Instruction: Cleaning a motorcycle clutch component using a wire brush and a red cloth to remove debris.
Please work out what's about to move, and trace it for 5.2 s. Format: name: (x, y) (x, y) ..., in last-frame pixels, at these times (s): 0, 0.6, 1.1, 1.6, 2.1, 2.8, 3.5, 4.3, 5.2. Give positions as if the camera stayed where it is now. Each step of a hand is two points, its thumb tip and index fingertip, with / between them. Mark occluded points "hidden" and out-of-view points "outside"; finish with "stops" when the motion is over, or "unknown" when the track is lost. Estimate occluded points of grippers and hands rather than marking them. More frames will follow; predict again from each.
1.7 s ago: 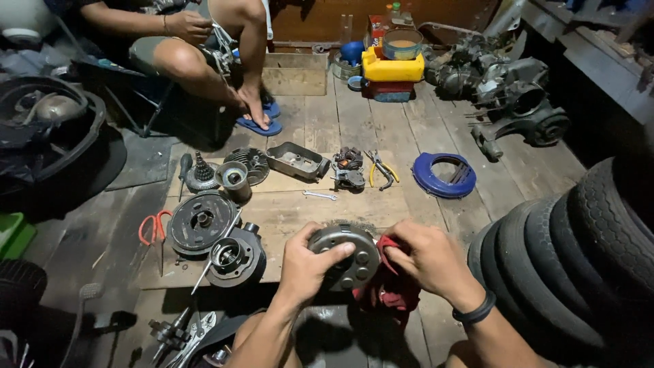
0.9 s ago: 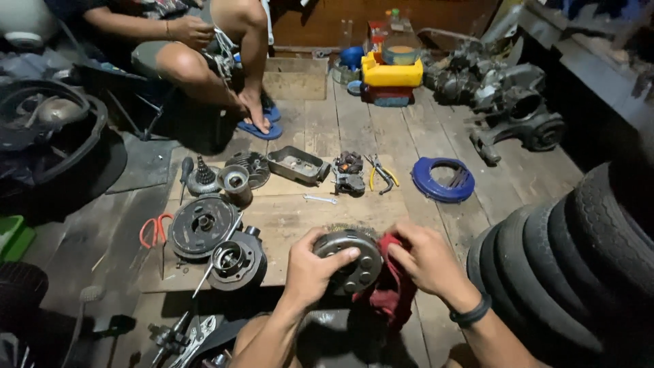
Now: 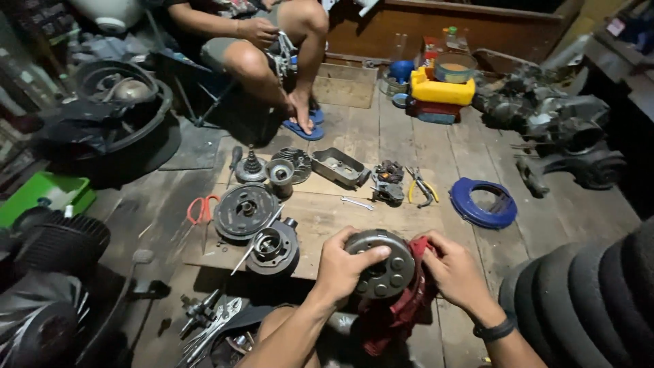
round metal clutch assembly: (380, 265) (274, 251) (346, 250) (394, 269) (399, 286) (397, 283) (380, 263) (376, 257) (386, 279)
red cloth: (404, 302) (390, 290) (410, 294) (434, 284) (425, 295) (435, 299) (436, 285) (446, 268) (410, 251)
left hand: (386, 251)/(374, 240) (256, 251)/(247, 244) (341, 235)/(329, 236) (408, 260)/(391, 250) (414, 290)/(390, 273) (415, 280)/(399, 263) (386, 244)/(375, 238) (384, 239)/(368, 237) (402, 268)/(385, 252)
right hand: (419, 244)/(411, 252) (410, 242)/(405, 243) (433, 237)/(422, 242) (433, 247)/(427, 244) (417, 264)/(426, 278) (426, 256)/(419, 252) (460, 243)/(484, 252) (464, 244)/(449, 233) (409, 254)/(396, 245)

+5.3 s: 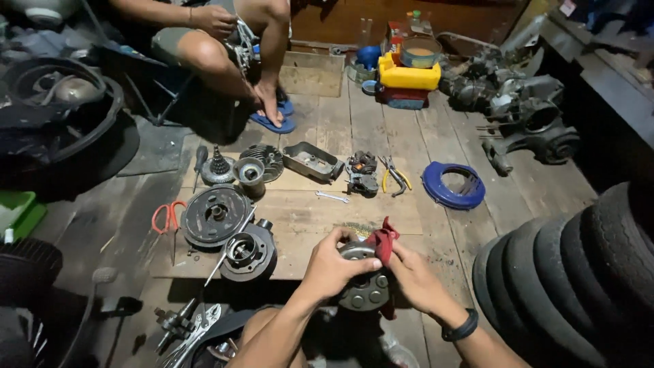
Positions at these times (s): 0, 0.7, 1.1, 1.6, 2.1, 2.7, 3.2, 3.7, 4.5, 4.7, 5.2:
round metal clutch assembly: (363, 278) (379, 272) (397, 242) (368, 253) (371, 255) (367, 254) (369, 262) (373, 262) (366, 260) (374, 270) (382, 282)
red cloth: (385, 245) (398, 230) (439, 233) (414, 231) (418, 231) (417, 235) (412, 238) (416, 240) (415, 248) (410, 248) (402, 245)
left hand: (378, 264)/(357, 242) (370, 235)/(364, 223) (402, 256)/(378, 231) (373, 252)/(356, 237) (378, 253)/(361, 233) (373, 250)/(356, 237) (376, 260)/(360, 238) (379, 257)/(365, 239) (373, 258)/(357, 238) (385, 273)/(368, 246) (391, 285)/(376, 256)
right hand: (382, 247)/(367, 245) (405, 230)/(405, 256) (444, 226)/(420, 230) (410, 226)/(395, 227) (416, 238)/(407, 237) (414, 236)/(407, 233) (409, 245)/(409, 250) (415, 245)/(404, 241) (424, 242)/(415, 234) (413, 245)/(403, 234) (414, 255)/(412, 260)

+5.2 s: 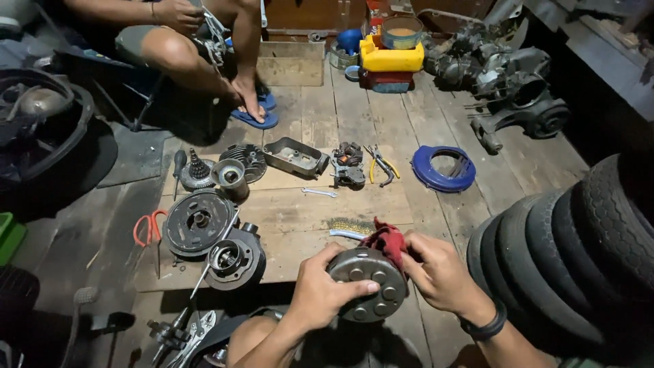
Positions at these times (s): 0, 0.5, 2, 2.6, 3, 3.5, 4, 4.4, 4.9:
round metal clutch assembly: (368, 284) (349, 268) (376, 297) (371, 296) (374, 305) (364, 291) (346, 260) (354, 262) (367, 270)
red cloth: (386, 243) (403, 254) (378, 264) (399, 254) (378, 270) (408, 268) (422, 254) (415, 255) (395, 316)
left hand: (377, 287)/(361, 256) (357, 268)/(340, 244) (389, 309)/(374, 271) (382, 305)/(353, 282) (386, 316)/(369, 283) (375, 297)/(353, 277) (353, 264)/(333, 244) (365, 274)/(343, 247) (368, 288)/(372, 291)
right hand: (399, 254)/(398, 257) (421, 237)/(413, 235) (384, 266)/(387, 269) (406, 242)/(402, 241) (377, 270)/(381, 274) (417, 247)/(408, 245) (428, 232)/(416, 221) (402, 237)/(389, 224) (383, 251)/(365, 235)

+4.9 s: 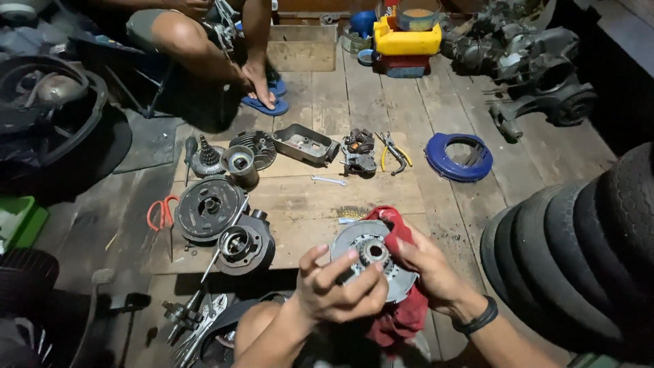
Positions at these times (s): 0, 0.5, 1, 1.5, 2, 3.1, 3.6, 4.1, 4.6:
round metal clutch assembly: (374, 260) (392, 239) (431, 214) (467, 204) (480, 198) (410, 225) (414, 224) (427, 214) (437, 213)
red cloth: (402, 307) (433, 230) (415, 275) (422, 258) (410, 246) (406, 269) (405, 271) (409, 270) (408, 266)
left hand: (375, 278)/(379, 281) (366, 252)/(355, 209) (380, 250)/(372, 262) (381, 264)/(372, 256) (346, 237)/(320, 254) (388, 259)/(381, 255) (387, 257)/(382, 252) (402, 271)/(376, 276) (353, 254)/(365, 246)
right hand: (391, 240)/(373, 224) (430, 219)/(418, 199) (473, 200)/(458, 178) (518, 197)/(508, 176) (527, 198)/(523, 180) (452, 215)/(449, 197) (456, 213)/(455, 196) (473, 201)/(466, 181) (481, 201)/(478, 181)

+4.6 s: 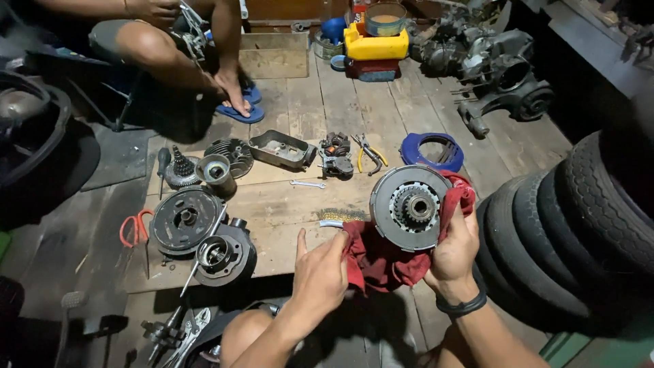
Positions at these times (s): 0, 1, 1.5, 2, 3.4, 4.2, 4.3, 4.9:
round metal clutch assembly: (412, 209) (415, 212) (427, 204) (452, 199) (449, 198) (403, 220) (376, 238) (349, 254)
red cloth: (388, 262) (387, 259) (389, 260) (404, 253) (410, 256) (421, 270) (421, 232) (393, 260)
left hand: (335, 255)/(347, 246) (321, 250)/(334, 216) (339, 237)/(323, 257) (356, 267)/(341, 240) (350, 270)/(357, 260) (392, 289)/(341, 200) (393, 293)/(330, 210) (367, 316)/(308, 215)
right hand: (452, 194)/(448, 175) (458, 192)/(443, 175) (469, 190)/(457, 173) (495, 187)/(471, 178) (491, 188)/(479, 180) (442, 196)/(417, 178) (418, 209)/(383, 195) (376, 251)/(362, 209)

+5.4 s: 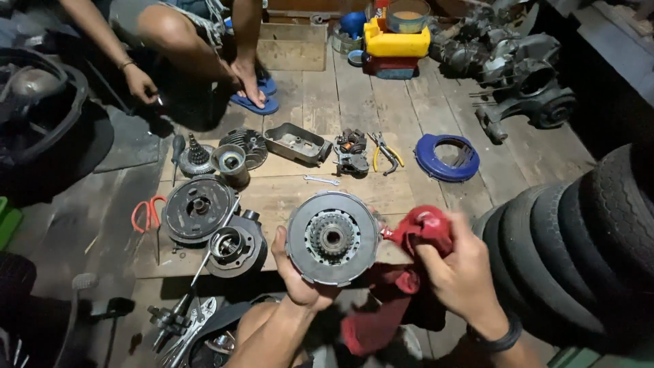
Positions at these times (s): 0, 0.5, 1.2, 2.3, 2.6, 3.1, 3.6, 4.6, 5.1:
round metal clutch assembly: (332, 239) (355, 253) (362, 259) (336, 227) (344, 239) (344, 237) (337, 233) stops
red cloth: (409, 261) (418, 250) (396, 250) (398, 245) (377, 233) (381, 242) (360, 271) (352, 249) (366, 252)
left hand: (284, 232)/(325, 209) (305, 233)/(354, 221) (337, 249)/(381, 232) (287, 219)/(327, 200) (304, 238)/(343, 218) (313, 236)/(348, 216) (319, 242)/(323, 206) (320, 238)/(317, 206) (324, 240)/(311, 208)
right hand: (424, 242)/(427, 223) (406, 252)/(406, 233) (390, 253)/(399, 244) (399, 236)/(406, 207) (370, 234)/(376, 222) (373, 242)/(379, 238) (354, 267)/(354, 253) (356, 266)/(357, 250) (357, 251)/(363, 239)

